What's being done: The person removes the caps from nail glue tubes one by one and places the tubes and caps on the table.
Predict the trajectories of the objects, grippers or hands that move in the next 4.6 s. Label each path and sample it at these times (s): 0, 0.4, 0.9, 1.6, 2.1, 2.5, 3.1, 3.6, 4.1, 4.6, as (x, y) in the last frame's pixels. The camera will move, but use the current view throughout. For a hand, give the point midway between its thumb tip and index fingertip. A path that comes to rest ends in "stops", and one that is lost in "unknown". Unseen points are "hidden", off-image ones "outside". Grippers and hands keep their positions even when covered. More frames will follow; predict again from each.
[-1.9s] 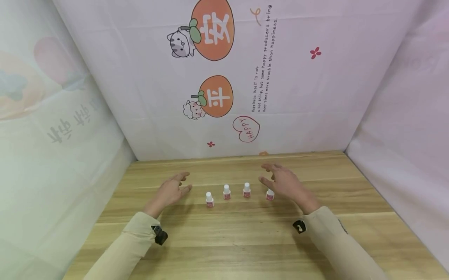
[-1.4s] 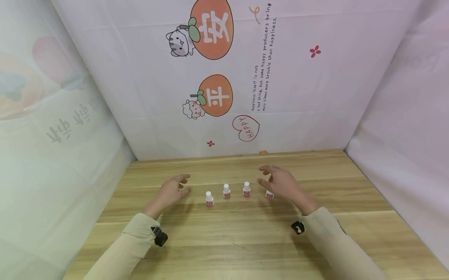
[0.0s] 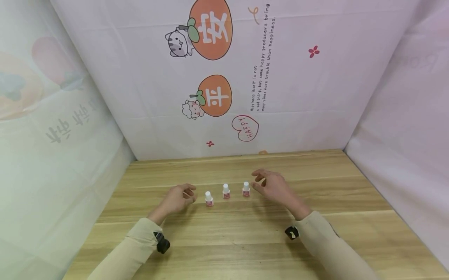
left hand: (200, 194) (201, 195) (203, 197) (205, 199) (205, 200) (207, 201) (208, 202) (209, 202) stops
right hand: (256, 180) (253, 182) (248, 186) (244, 188) (240, 190) (237, 191) (232, 192) (229, 193) (227, 193) (223, 194)

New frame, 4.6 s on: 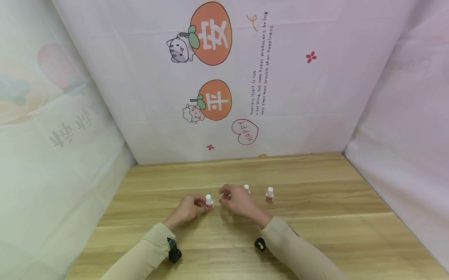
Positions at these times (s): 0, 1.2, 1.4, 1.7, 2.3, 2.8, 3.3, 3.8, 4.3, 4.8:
right hand: (224, 197) (217, 198) (215, 198) stops

